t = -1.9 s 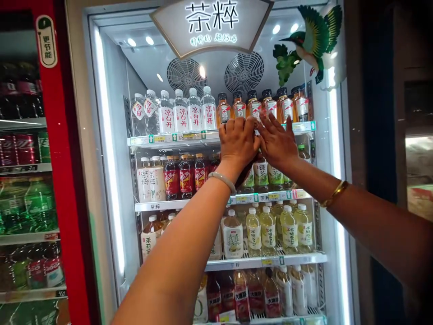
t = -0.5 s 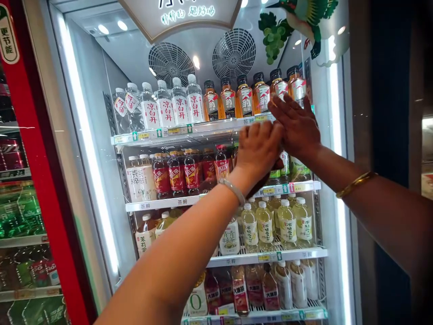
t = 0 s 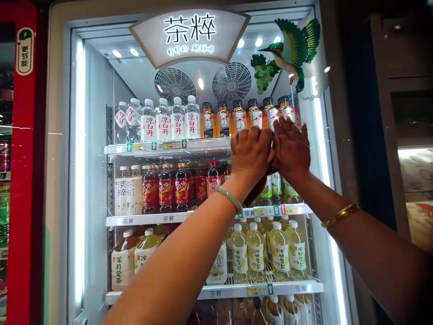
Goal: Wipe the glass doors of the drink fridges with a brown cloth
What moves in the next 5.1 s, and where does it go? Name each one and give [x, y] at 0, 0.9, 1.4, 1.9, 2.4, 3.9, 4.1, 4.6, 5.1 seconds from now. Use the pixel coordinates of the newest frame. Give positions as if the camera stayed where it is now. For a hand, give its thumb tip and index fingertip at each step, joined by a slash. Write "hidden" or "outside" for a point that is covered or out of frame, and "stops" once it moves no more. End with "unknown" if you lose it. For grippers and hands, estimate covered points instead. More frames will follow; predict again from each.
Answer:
brown cloth: [261, 182] [295, 185] [327, 168] [330, 127] [320, 129] hidden [314, 180] [321, 184] [328, 188]
left hand: [271, 146]/[268, 136] [306, 146]/[296, 141] unknown
right hand: [274, 138]/[271, 120] [311, 157]/[305, 126] [301, 183]/[323, 150] [323, 121]/[318, 113] [313, 125]/[312, 114] unknown

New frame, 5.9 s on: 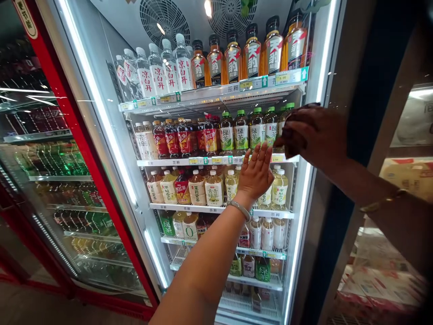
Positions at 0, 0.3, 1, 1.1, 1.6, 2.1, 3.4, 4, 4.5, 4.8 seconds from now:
brown cloth: [295, 134] [284, 165] [286, 168] [290, 150] [285, 168] [275, 178] [226, 201] [218, 197] [202, 199] [187, 173]
left hand: [268, 170]/[271, 148] [268, 171]/[270, 150] [279, 181]/[274, 156] [276, 177]/[273, 155] [268, 178]/[258, 156] [262, 185]/[256, 163] [205, 189]/[199, 174] [201, 195]/[193, 178] [184, 190]/[180, 175] [177, 189]/[168, 174]
right hand: [287, 139]/[282, 129] [279, 176]/[275, 172] [285, 178]/[282, 172] [286, 156]/[285, 144] [282, 176]/[278, 169] [260, 198]/[261, 184] [216, 208]/[210, 203] [206, 207]/[201, 203] [193, 207]/[187, 203] [179, 184]/[176, 180]

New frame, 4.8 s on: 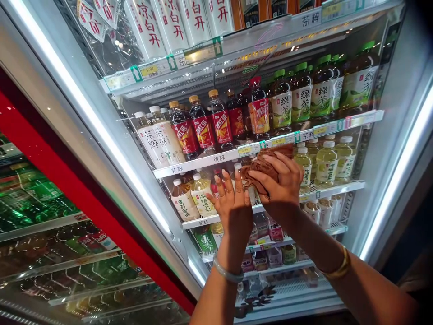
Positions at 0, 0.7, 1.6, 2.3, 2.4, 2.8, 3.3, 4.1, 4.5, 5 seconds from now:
brown cloth: [269, 162] [243, 191] [213, 191] [188, 193] [196, 224] [197, 193] [222, 204] [249, 231] [255, 228] [269, 214]
left hand: [241, 191]/[235, 172] [217, 205]/[212, 186] [193, 214]/[188, 195] [180, 223]/[173, 204] [179, 228]/[171, 209] [183, 228]/[176, 208] [206, 241]/[204, 223] [229, 244]/[227, 227] [232, 243]/[232, 227] [248, 234]/[245, 217]
right hand: [255, 183]/[252, 177] [229, 209]/[224, 206] [202, 213]/[195, 210] [180, 214]/[171, 214] [191, 238]/[182, 243] [188, 217]/[182, 214] [213, 228]/[206, 225] [246, 245]/[242, 248] [251, 239]/[245, 239] [261, 229]/[257, 228]

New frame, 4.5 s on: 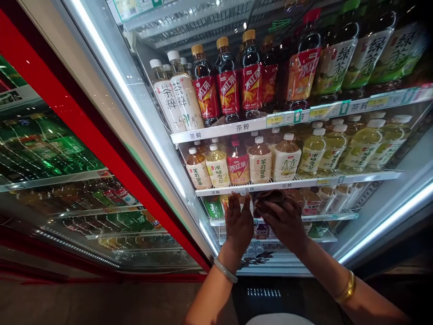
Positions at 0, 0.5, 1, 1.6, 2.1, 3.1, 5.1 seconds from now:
brown cloth: [271, 200] [288, 189] [298, 185] [314, 192] [311, 192] [203, 188] [181, 211]
glass fridge door with bird sticker: [277, 131] [277, 131] [277, 131] [277, 131] [277, 131] [277, 131] [292, 139]
left hand: [244, 212]/[248, 197] [260, 206]/[262, 189] [268, 203]/[269, 187] [279, 201]/[282, 183] [266, 204]/[268, 185] [190, 202]/[187, 185] [186, 222]/[190, 213]
right hand: [264, 210]/[260, 209] [277, 202]/[275, 201] [286, 200]/[284, 198] [299, 204]/[298, 202] [298, 208]/[298, 205] [192, 200]/[185, 200] [174, 225]/[171, 219]

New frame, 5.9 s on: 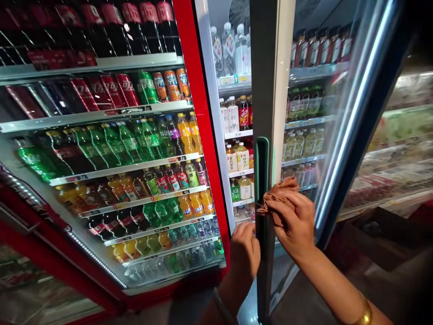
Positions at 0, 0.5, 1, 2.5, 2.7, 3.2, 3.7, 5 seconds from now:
brown cloth: [279, 194] [330, 208] outside hidden hidden hidden hidden hidden
glass fridge door with bird sticker: [308, 135] [365, 141] outside outside outside stops
right hand: [273, 212]/[269, 205] [318, 233]/[301, 222] [416, 191]/[391, 162] unknown

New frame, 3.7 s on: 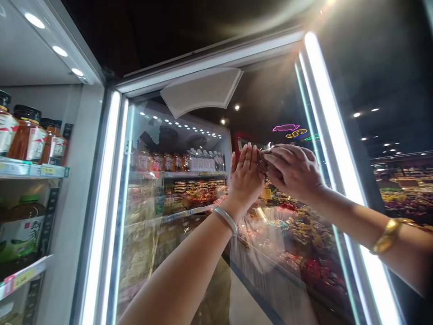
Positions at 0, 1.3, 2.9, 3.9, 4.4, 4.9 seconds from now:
brown cloth: [277, 162] [258, 147] [205, 170] [183, 192] [174, 199] [178, 209]
left hand: [260, 166]/[257, 146] [220, 151]/[217, 133] [172, 193]/[171, 175] [155, 210]/[151, 192] [157, 212]/[154, 194] [156, 221]/[152, 203]
right hand: [271, 166]/[265, 155] [243, 151]/[238, 144] [191, 177]/[187, 169] [172, 204]/[164, 196] [158, 209]/[151, 200] [164, 223]/[155, 214]

